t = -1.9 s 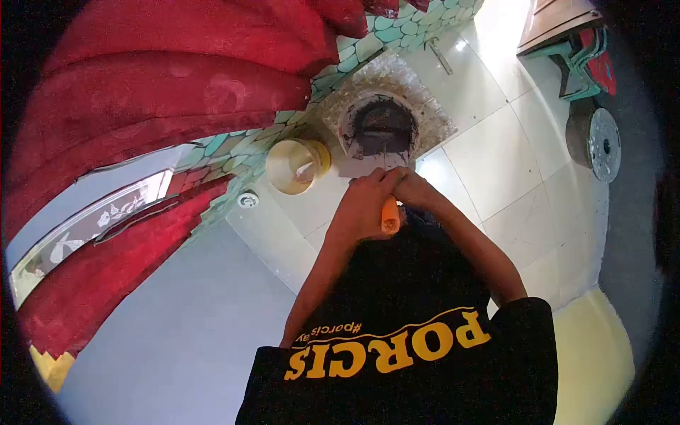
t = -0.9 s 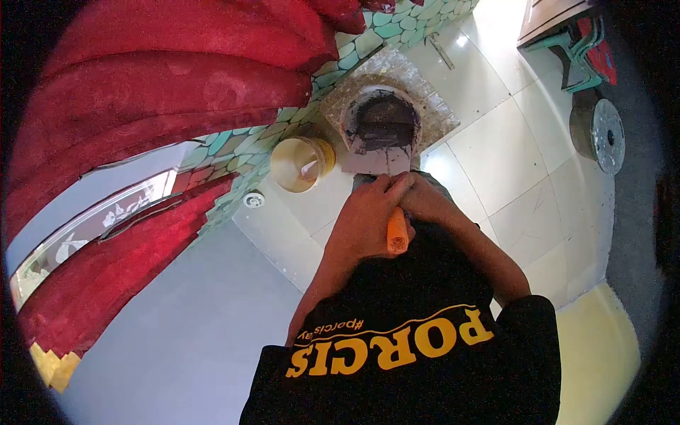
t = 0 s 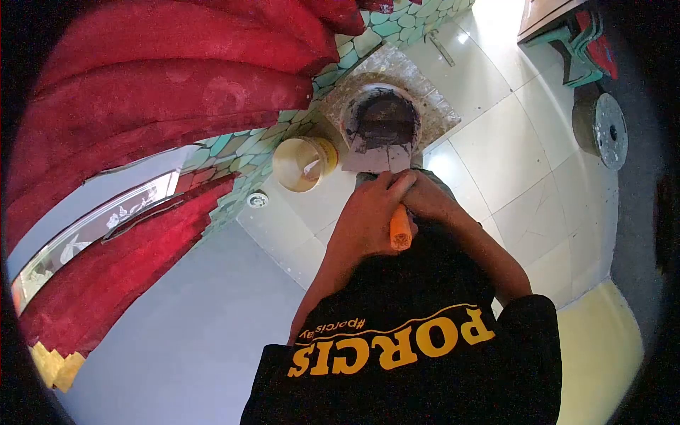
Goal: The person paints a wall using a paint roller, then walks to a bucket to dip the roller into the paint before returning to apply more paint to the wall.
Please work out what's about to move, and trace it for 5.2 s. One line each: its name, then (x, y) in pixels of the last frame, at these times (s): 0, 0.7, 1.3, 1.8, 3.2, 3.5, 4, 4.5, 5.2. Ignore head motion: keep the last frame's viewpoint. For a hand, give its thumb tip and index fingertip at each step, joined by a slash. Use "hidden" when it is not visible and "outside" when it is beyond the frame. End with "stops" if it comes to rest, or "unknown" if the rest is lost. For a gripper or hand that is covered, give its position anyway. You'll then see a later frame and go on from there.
long paint roller with orange handle: (389, 167) (391, 164) (392, 159) (399, 157) (630, 280) hidden hidden hidden hidden
left hand: (409, 229)/(414, 174) (409, 222)/(411, 171) (407, 212)/(408, 165) (418, 206)/(415, 161) (561, 108)/(568, 117) (598, 97)/(597, 103) unknown
right hand: (387, 195)/(387, 192) (387, 189)/(386, 187) (387, 181)/(384, 181) (396, 183)/(396, 175) (607, 362)/(614, 348) unknown

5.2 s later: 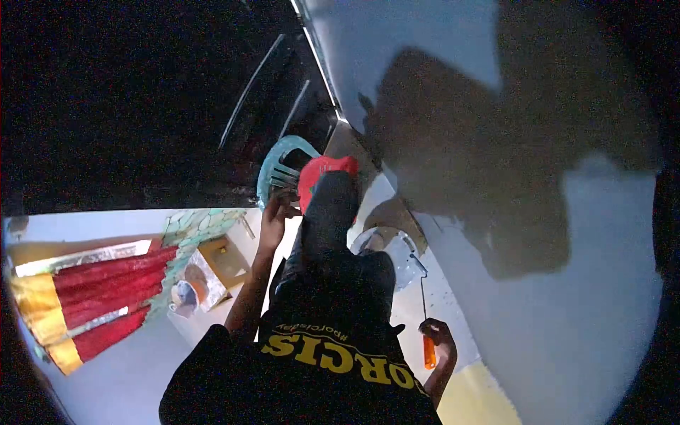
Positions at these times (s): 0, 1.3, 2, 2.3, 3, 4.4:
left hand: (284, 202)/(285, 190) outside unknown

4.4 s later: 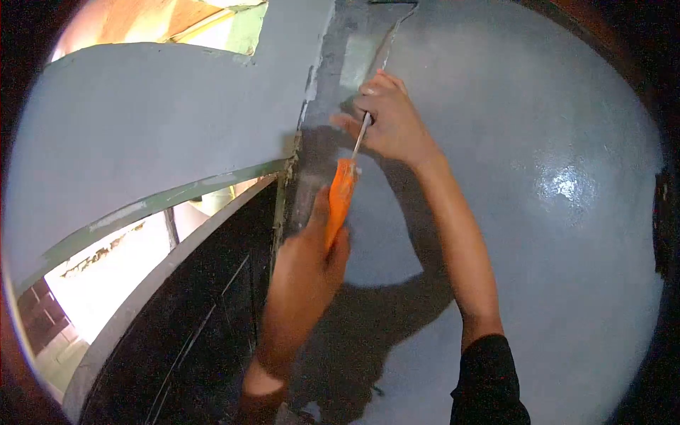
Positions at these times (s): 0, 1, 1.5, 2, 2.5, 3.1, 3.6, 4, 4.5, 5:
long paint roller with orange handle: (372, 101) (336, 68) (322, 59) (322, 44) (314, 49) (314, 88) (311, 151) (310, 164) (307, 143) (308, 170)
left hand: (342, 233)/(324, 194) (301, 173)/(292, 143) (291, 145)/(286, 128) (294, 125)/(288, 110) (282, 132)/(279, 119) (287, 183)/(281, 164) (289, 260)/(275, 232) (289, 279)/(273, 245) (283, 247)/(272, 213) (292, 292)/(279, 257)
right hand: (338, 126)/(363, 117) (310, 75)/(335, 72) (312, 62)/(331, 61) (328, 50)/(329, 49) (317, 50)/(317, 51) (316, 90)/(324, 87) (308, 155)/(320, 147) (303, 163)/(318, 158) (304, 138)/(320, 134) (301, 237)/(327, 187)

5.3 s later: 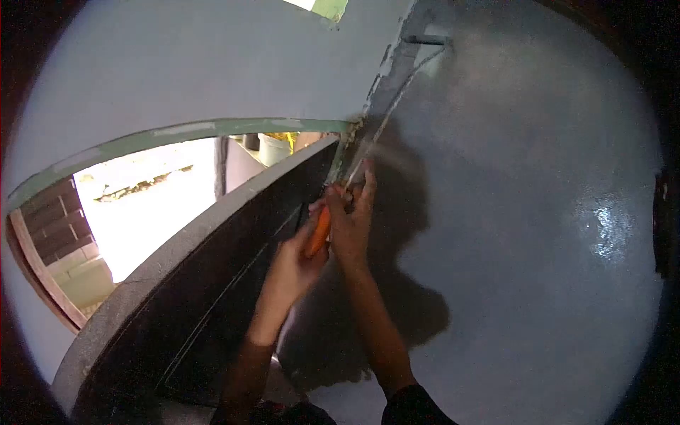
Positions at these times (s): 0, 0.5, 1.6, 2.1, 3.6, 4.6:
long paint roller with orange handle: (377, 135) (409, 149) (411, 212) (460, 227) (512, 97) (499, 105)
dark paneled door: (212, 297) (240, 273) (234, 286) (239, 261) (222, 225) (208, 219)
left hand: (326, 250)/(320, 211) (277, 305)/(283, 279) (247, 284)/(245, 262) (234, 259)/(225, 240) (219, 243)/(206, 223) (221, 242)/(206, 222)
right hand: (330, 192)/(361, 164) (373, 229)/(392, 208) (406, 332)/(417, 312) (480, 347)/(488, 327) (586, 162)/(565, 123) (580, 180)/(559, 134)

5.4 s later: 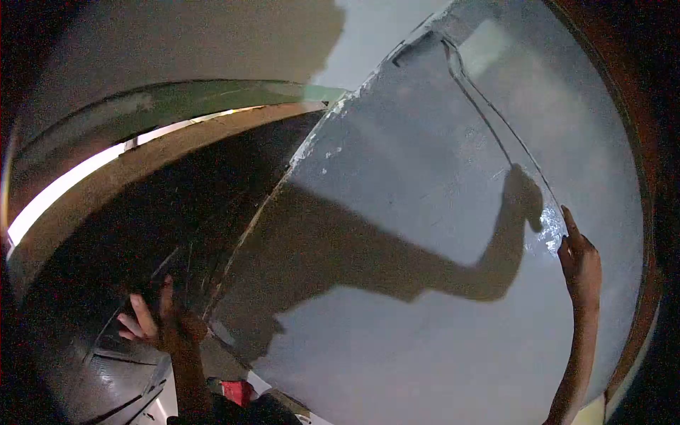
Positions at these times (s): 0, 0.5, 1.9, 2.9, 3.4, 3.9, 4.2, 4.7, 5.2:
long paint roller with orange handle: (524, 147) (519, 159) (491, 172) (518, 198) (506, 189) (440, 194) (421, 181) (394, 177) (393, 166)
dark paneled door: (154, 271) (157, 250) (165, 287) (156, 252) (185, 249) (173, 258) (176, 270) (231, 326) (231, 326)
left hand: (193, 302)/(165, 277) (188, 304)/(162, 272) (189, 308)/(167, 286) (184, 309)/(156, 286) (187, 312)/(153, 297) (199, 314)/(166, 300) (185, 309)/(162, 290) (300, 313)/(295, 292) (311, 281)/(318, 269)
right hand: (568, 242)/(568, 207) (557, 257)/(561, 221) (532, 266)/(533, 235) (550, 299)/(554, 270) (534, 294)/(540, 266) (417, 295)/(436, 270) (378, 285)/(402, 264) (336, 279)/(364, 256) (345, 251)/(369, 222)

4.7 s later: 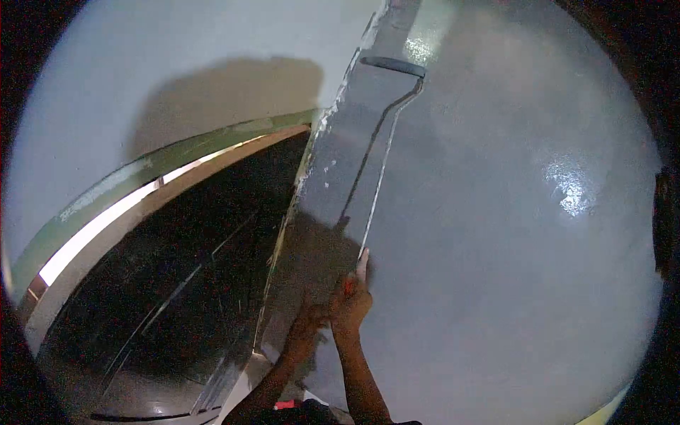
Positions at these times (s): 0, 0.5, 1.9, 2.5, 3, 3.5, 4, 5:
long paint roller with orange handle: (382, 175) (375, 165) (367, 121) (366, 124) (405, 87) (410, 90) (388, 103) (395, 89)
left hand: (321, 319)/(317, 300) (321, 284)/(330, 274) (309, 238)/(309, 225) (305, 244)/(308, 237) (349, 184)/(354, 170) (353, 191)/(357, 179) (334, 190)/(339, 181) (333, 189)/(339, 181)
right hand: (347, 280)/(368, 254) (340, 249)/(354, 218) (327, 184)/(319, 162) (325, 193)/(327, 183) (368, 132)/(374, 127) (369, 144)/(376, 141) (360, 140)/(368, 142) (359, 134)/(368, 138)

